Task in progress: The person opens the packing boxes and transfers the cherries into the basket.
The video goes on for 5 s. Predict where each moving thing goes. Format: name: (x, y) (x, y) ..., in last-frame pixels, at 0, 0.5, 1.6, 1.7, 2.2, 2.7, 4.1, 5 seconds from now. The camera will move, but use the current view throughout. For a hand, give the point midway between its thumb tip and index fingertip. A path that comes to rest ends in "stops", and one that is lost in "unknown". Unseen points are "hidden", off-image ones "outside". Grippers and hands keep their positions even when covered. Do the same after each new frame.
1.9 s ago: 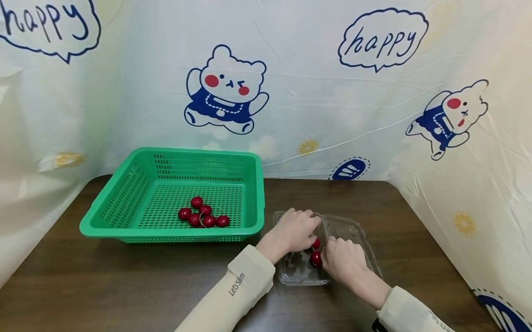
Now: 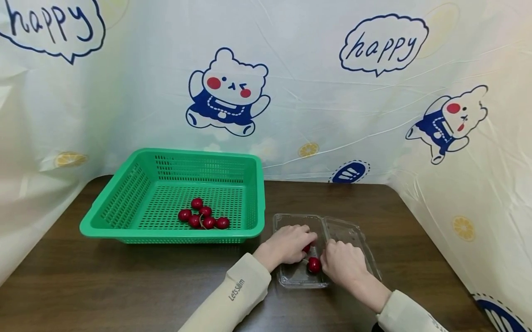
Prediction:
dark red cherry: (307, 247) (306, 247) (306, 247) (306, 246) (306, 242) (306, 232) (293, 207) (245, 192)
left hand: (301, 249) (300, 249) (300, 248) (301, 246) (299, 243) (302, 232) (288, 211) (242, 197)

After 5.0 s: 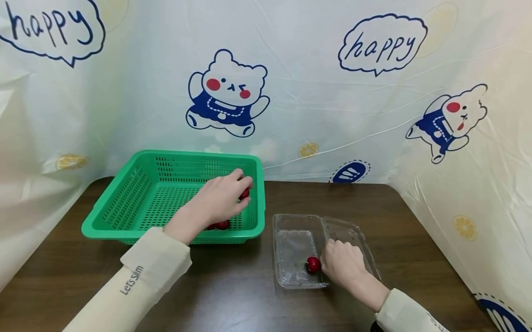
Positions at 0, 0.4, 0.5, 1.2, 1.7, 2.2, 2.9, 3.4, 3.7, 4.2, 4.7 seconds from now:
dark red cherry: (244, 193) (231, 191) (228, 191) (205, 192) (196, 196) (193, 203) hidden hidden hidden hidden hidden
left hand: (242, 197) (227, 194) (224, 194) (202, 195) (194, 201) (190, 206) (191, 207) (189, 206) (189, 206) (195, 201) (213, 197)

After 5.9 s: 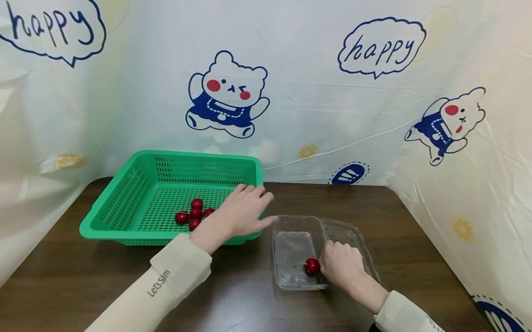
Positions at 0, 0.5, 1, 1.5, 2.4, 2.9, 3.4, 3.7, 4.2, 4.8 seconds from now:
dark red cherry: (313, 266) (313, 266) (313, 266) (313, 266) (312, 263) (311, 262) (310, 263) (311, 260) (312, 255) (311, 246)
left hand: (266, 211) (291, 231) (303, 251) (307, 260) (304, 263) (304, 262) (303, 263) (302, 260) (305, 255) (305, 247)

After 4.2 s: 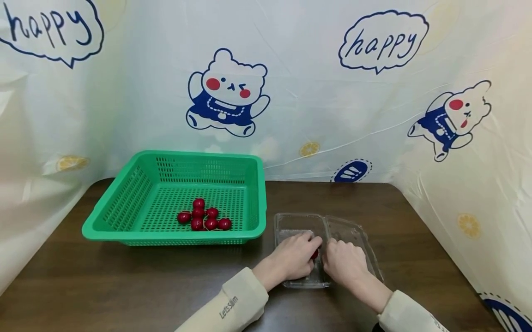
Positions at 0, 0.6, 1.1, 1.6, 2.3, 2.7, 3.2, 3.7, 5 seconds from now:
dark red cherry: (315, 254) (313, 245) (312, 235) (305, 220) (273, 192) (257, 186) (233, 182) (215, 182) (203, 200)
left hand: (307, 254) (307, 246) (308, 235) (300, 222) (268, 195) (252, 189) (229, 185) (211, 185) (196, 204)

